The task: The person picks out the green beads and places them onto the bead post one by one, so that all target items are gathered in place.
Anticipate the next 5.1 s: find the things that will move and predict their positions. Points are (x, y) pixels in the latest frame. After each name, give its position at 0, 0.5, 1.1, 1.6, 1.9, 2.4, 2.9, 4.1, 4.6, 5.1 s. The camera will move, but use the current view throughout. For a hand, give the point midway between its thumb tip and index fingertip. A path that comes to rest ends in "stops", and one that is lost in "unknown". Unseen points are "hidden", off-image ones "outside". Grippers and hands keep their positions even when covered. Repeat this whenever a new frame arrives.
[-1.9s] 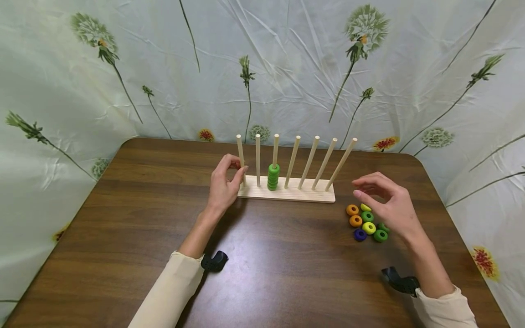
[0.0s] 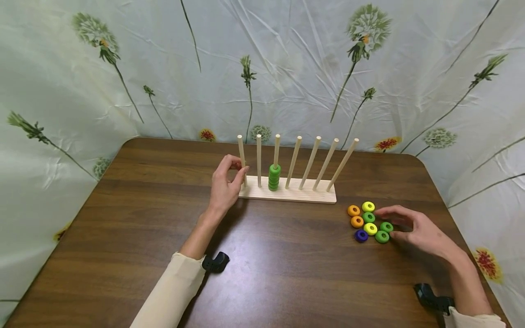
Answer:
green wooden bead: (386, 227) (386, 226) (383, 210) (377, 197) (368, 192) (359, 187) (351, 181) (330, 174) (324, 169) (313, 167)
right hand: (381, 224) (381, 228) (380, 210) (373, 199) (365, 194) (357, 188) (349, 184) (329, 176) (323, 172) (314, 170)

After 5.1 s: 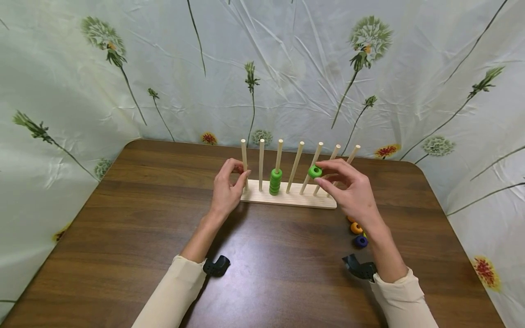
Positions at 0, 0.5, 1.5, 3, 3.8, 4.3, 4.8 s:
green wooden bead: (315, 171) (306, 169) (291, 160) (282, 139) (277, 168) stops
right hand: (316, 175) (306, 172) (291, 163) (282, 142) (288, 151) (306, 163) (316, 173)

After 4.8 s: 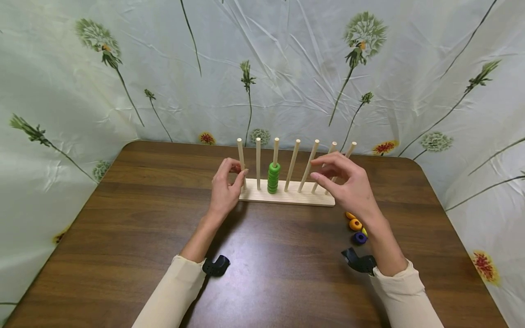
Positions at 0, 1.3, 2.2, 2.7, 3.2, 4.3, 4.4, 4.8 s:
green wooden bead: (367, 220) (367, 220) (367, 220) (367, 220) (367, 220) (365, 212) (364, 210) (365, 203)
right hand: (312, 171) (346, 190) (366, 206) (374, 217) (371, 220) (364, 209) (364, 208) (365, 203)

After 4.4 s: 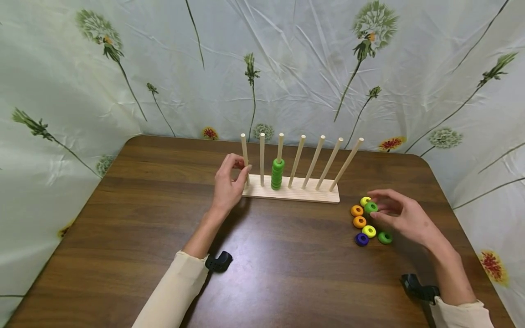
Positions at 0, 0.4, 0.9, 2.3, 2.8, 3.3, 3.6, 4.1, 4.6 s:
green wooden bead: (371, 209) (372, 201) (368, 196) (351, 181) (345, 176) (340, 172) (334, 171) (323, 169) (313, 168)
right hand: (370, 205) (371, 201) (366, 198) (351, 183) (346, 176) (340, 173) (333, 173) (323, 172) (312, 169)

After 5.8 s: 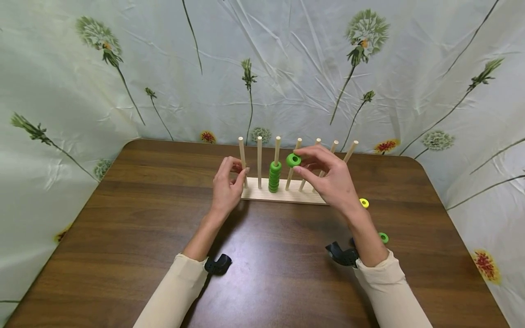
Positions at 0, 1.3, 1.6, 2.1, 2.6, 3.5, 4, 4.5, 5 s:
green wooden bead: (293, 160) (285, 143) (283, 139) (281, 136) (276, 160) stops
right hand: (293, 163) (283, 145) (283, 141) (280, 139) (281, 141) (298, 161) (303, 171) (311, 178) (324, 183)

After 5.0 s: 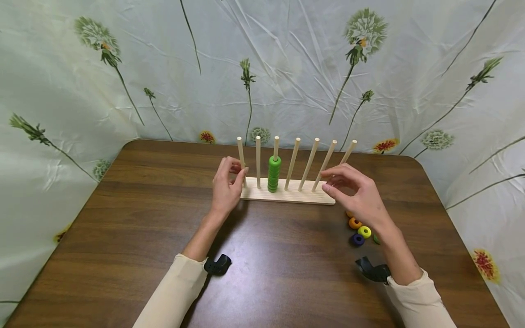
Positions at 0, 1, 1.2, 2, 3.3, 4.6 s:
green wooden bead: (376, 239) (376, 239) (376, 239) (376, 239) (380, 236) (373, 206)
right hand: (323, 183) (347, 194) (351, 196) (366, 212) (374, 233) (368, 207)

